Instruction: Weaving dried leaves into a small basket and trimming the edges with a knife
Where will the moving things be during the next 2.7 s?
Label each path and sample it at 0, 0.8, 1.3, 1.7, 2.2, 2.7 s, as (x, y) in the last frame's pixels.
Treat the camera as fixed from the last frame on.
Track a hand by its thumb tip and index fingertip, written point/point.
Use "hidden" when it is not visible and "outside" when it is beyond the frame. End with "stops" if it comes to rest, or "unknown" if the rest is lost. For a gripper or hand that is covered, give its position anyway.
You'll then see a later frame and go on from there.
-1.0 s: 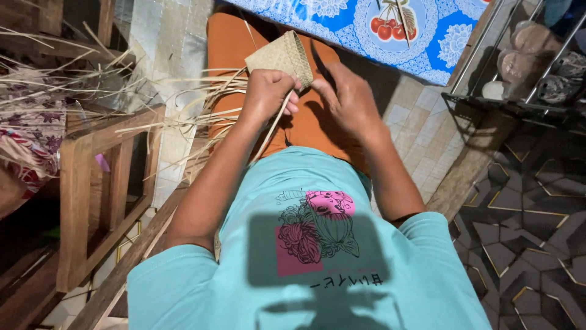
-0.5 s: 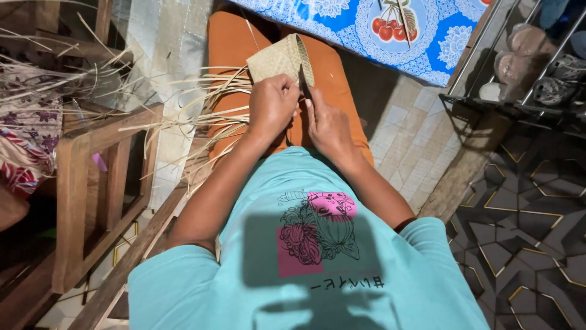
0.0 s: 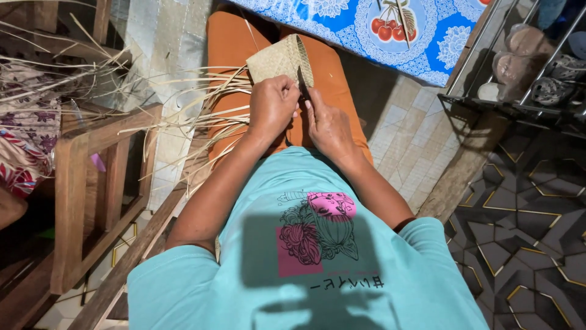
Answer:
small woven leaf basket: (281, 63) (281, 63) (281, 61) (278, 60) (288, 52) (281, 65)
dark-bladed knife: (303, 86) (302, 86) (303, 85) (301, 85) (302, 94) (334, 113)
left hand: (294, 87)/(298, 94) (295, 86)/(299, 95) (293, 87)/(299, 93) (291, 86)/(299, 90) (293, 64)/(296, 73) (306, 115)/(299, 123)
right hand: (308, 105)/(303, 92) (308, 105)/(301, 92) (307, 104)/(303, 96) (304, 104)/(303, 103) (306, 112)/(303, 102) (317, 118)/(314, 114)

